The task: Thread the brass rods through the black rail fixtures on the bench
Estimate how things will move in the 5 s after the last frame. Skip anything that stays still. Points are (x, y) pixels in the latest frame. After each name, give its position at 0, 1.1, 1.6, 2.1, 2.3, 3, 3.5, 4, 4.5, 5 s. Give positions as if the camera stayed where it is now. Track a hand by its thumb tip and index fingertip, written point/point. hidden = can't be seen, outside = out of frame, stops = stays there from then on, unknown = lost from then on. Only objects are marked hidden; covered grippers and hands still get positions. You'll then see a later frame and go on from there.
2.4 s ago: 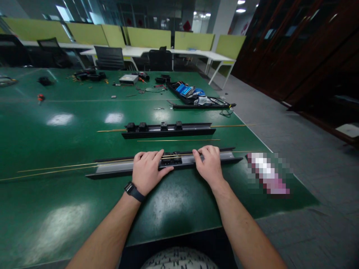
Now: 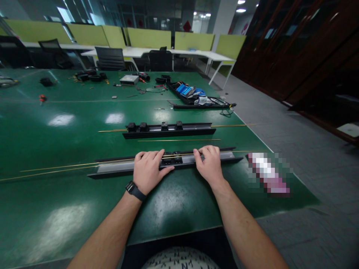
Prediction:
long thin brass rod: (141, 158) (142, 158) (143, 158) (143, 158) (144, 157) (145, 157) (146, 157) (147, 157) stops

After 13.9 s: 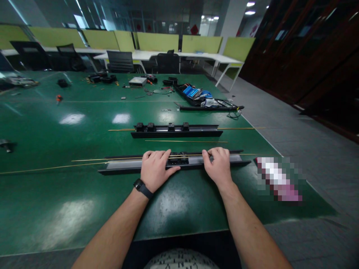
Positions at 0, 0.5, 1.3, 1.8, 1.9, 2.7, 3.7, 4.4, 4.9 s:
long thin brass rod: (168, 156) (169, 156) (168, 156) (165, 156) (160, 157) (152, 157) (147, 158) stops
right hand: (204, 152)/(207, 157) (202, 153)/(204, 156) (198, 154)/(198, 156) (204, 151)/(204, 156) (199, 154)/(197, 157) (198, 154)/(197, 154) (197, 153)/(195, 156) stops

